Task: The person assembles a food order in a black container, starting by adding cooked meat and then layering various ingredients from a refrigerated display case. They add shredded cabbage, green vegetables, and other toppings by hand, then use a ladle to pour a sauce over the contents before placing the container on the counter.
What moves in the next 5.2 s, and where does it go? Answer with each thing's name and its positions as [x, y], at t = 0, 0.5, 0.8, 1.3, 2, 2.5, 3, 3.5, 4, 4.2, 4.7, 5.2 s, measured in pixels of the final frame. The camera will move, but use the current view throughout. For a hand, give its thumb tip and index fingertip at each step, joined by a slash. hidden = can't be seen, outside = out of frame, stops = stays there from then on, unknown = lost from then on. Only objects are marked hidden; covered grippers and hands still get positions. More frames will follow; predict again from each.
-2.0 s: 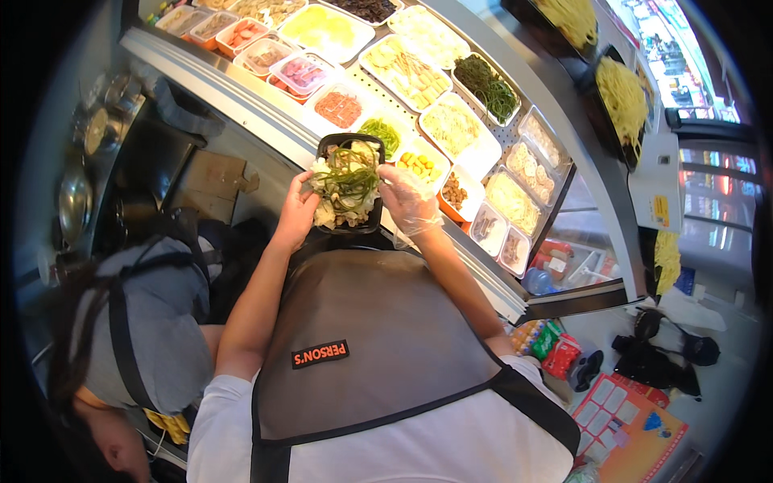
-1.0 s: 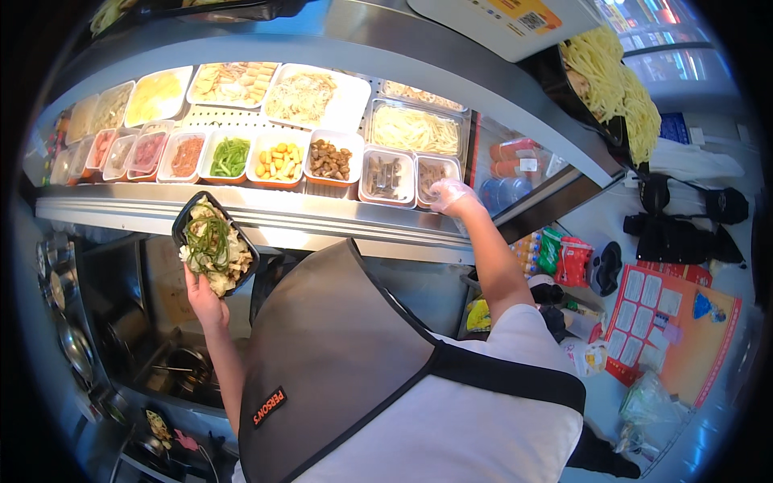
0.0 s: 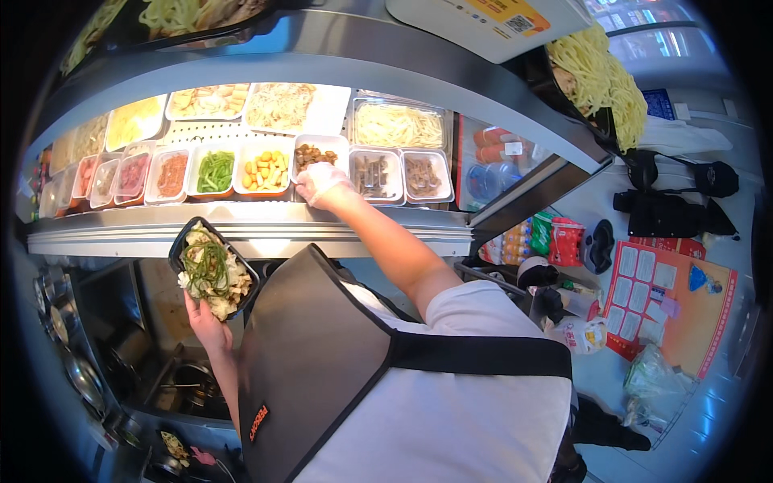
black food container: [214, 269] [211, 258] [162, 281] [111, 316] [74, 276] [73, 268] [74, 271] [77, 250] [79, 239] [80, 235] [86, 234] [88, 235]
clear plastic lid: [133, 174] [133, 174] [133, 174] [113, 173] [126, 179] [83, 201] [44, 227] stops
clear plastic lid: [105, 180] [105, 180] [105, 180] [105, 180] [105, 180] [104, 175] [92, 162] [69, 179] stops
handful of cooked meat slices: hidden hidden hidden hidden hidden hidden hidden [120, 180] [95, 177] [65, 220] [68, 235] hidden
left hand: [206, 296]/[191, 279] [203, 290]/[188, 275] [160, 311]/[149, 299] [113, 346]/[105, 337] [71, 306]/[67, 296] [70, 298]/[66, 289] [72, 301]/[69, 295] [74, 277]/[72, 269] [76, 263]/[74, 252] [77, 259]/[74, 245] [83, 260]/[78, 246] [84, 262]/[79, 249]
right hand: [302, 188]/[310, 185] [319, 178]/[319, 171] [218, 182]/[220, 170] [126, 188]/[130, 175] [179, 192]/[184, 192] [129, 148]/[134, 137] [124, 138]/[125, 128] [127, 184]/[120, 183] [93, 184]/[94, 179] [63, 222]/[65, 214] [71, 229]/[66, 225] [86, 184]/[88, 179]

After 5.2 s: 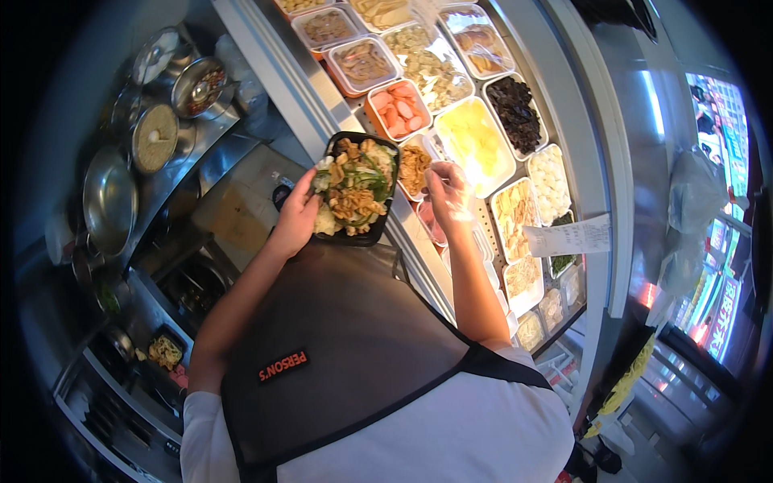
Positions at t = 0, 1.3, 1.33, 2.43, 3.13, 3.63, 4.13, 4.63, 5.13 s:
handful of cooked meat slices: [414, 169] [435, 180] [433, 181] [359, 217] [397, 213] [389, 164] hidden hidden hidden
left hand: [319, 196]/[317, 168] [316, 206]/[333, 207] [315, 206]/[332, 208] [317, 203]/[330, 198] [317, 201]/[328, 193] [318, 201]/[329, 193] [317, 201]/[329, 195] [313, 199]/[305, 175] [318, 199]/[313, 171]
right hand: [429, 175]/[430, 168] [421, 176]/[424, 170] [418, 178]/[421, 171] [361, 223]/[358, 205] [383, 214]/[381, 206] [377, 167]/[383, 154] [411, 166]/[412, 152] [406, 171]/[406, 160] [420, 175]/[420, 171]

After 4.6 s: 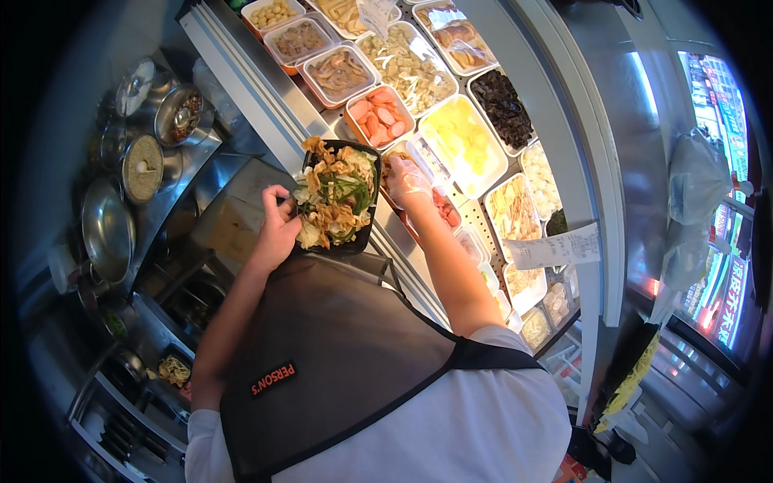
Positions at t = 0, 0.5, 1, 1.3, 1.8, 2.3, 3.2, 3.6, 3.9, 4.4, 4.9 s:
left hand: [299, 216]/[289, 194] [305, 216]/[297, 189] [307, 217]/[302, 188] [307, 217]/[303, 188] [298, 212]/[296, 186] [295, 209]/[292, 184] [302, 197]/[307, 175] [311, 198]/[317, 175] [315, 201]/[320, 178] [312, 201]/[315, 174] [314, 200]/[322, 173]
right hand: [394, 177]/[394, 166] [407, 182]/[407, 177] [367, 171]/[367, 146] [330, 172]/[315, 156] [405, 163]/[405, 155] [391, 175]/[390, 169] [338, 195]/[350, 166] [313, 203]/[344, 167] [301, 210]/[325, 171] [310, 205]/[321, 174] [312, 200]/[329, 165]

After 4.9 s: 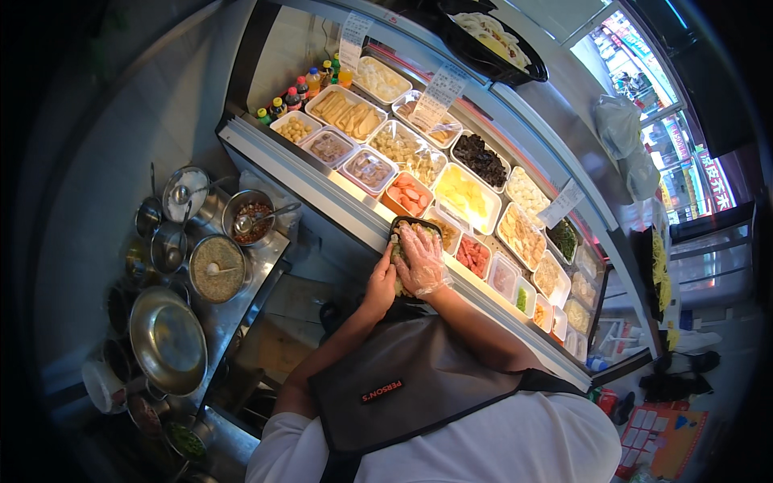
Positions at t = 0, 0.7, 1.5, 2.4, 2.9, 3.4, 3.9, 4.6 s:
black food container: [415, 258] [415, 257] [409, 256] [413, 268] [414, 273] [409, 275] [416, 271] [439, 287]
left hand: [393, 264]/[391, 243] [390, 257]/[390, 241] [381, 261]/[380, 246] [392, 284]/[386, 259] [395, 287]/[393, 261] [389, 287]/[388, 260] [400, 290]/[395, 264] [429, 311]/[414, 290]
right hand: [397, 260]/[403, 230] [395, 260]/[399, 232] [395, 257]/[396, 229] [401, 271]/[400, 243] [403, 274]/[405, 246] [411, 274]/[415, 243] [470, 257]/[479, 234] [498, 244]/[498, 233]

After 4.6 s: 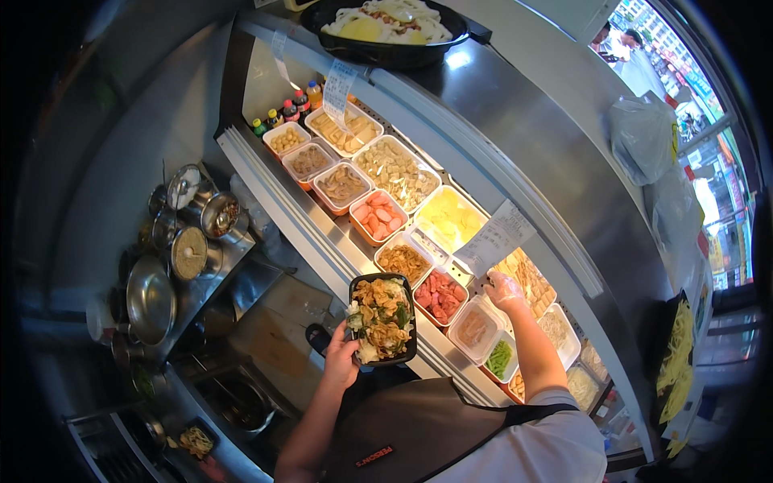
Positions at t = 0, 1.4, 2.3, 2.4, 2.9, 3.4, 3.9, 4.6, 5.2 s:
black food container: [382, 319] [388, 319] [389, 320] [389, 320] [387, 317] [390, 313] [360, 309] [349, 299] [341, 298]
yellow potato slices: hidden [468, 218] [468, 208] [472, 206] [387, 308] [382, 295] [344, 296] [325, 294] [319, 293]
metal ladle: [225, 217] [225, 217] [225, 217] [225, 217] [225, 217] [225, 217] [225, 217] [283, 237] [296, 235]
left hand: [360, 341]/[354, 316] [365, 347]/[357, 325] [366, 349]/[358, 326] [365, 349]/[358, 325] [367, 344]/[361, 321] [368, 342]/[363, 320] [359, 346]/[340, 327] [358, 334]/[334, 324] [351, 328]/[329, 321]
right hand: [488, 286]/[493, 273] [464, 222]/[471, 205] [465, 212]/[470, 207] [468, 210]/[471, 206] [402, 295]/[395, 280] [457, 234]/[472, 203] [353, 230]/[351, 195] [305, 236]/[296, 229] [336, 223]/[329, 220]

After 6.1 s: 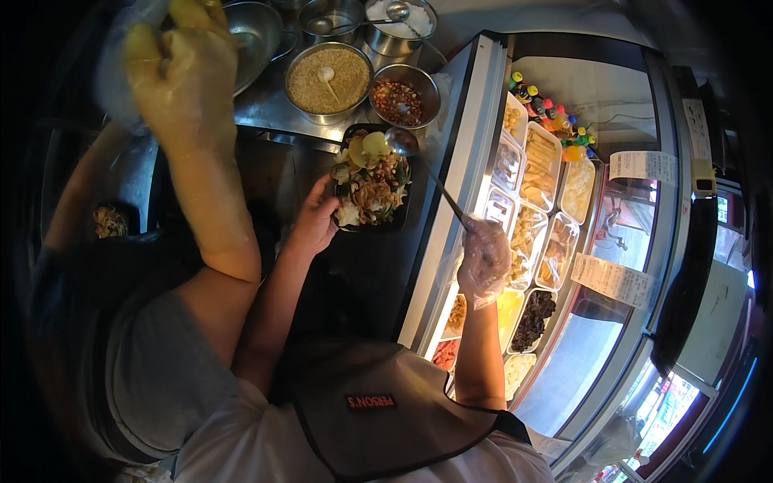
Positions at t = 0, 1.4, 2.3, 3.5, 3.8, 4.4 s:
black food container: [372, 178] [369, 177] [364, 178] [594, 443] [593, 453] [609, 437]
metal ladle: [417, 159] [419, 108] [411, 109] [405, 94] stops
left hand: [340, 200]/[340, 172] [339, 200]/[338, 171] [332, 199]/[331, 170] [603, 383]/[615, 367] [619, 416]/[611, 411] [606, 390]/[595, 382]
right hand: [472, 230]/[470, 220] [457, 137]/[454, 129] [476, 147]/[464, 142] [527, 468]/outside [545, 478]/outside [501, 444]/[520, 448]

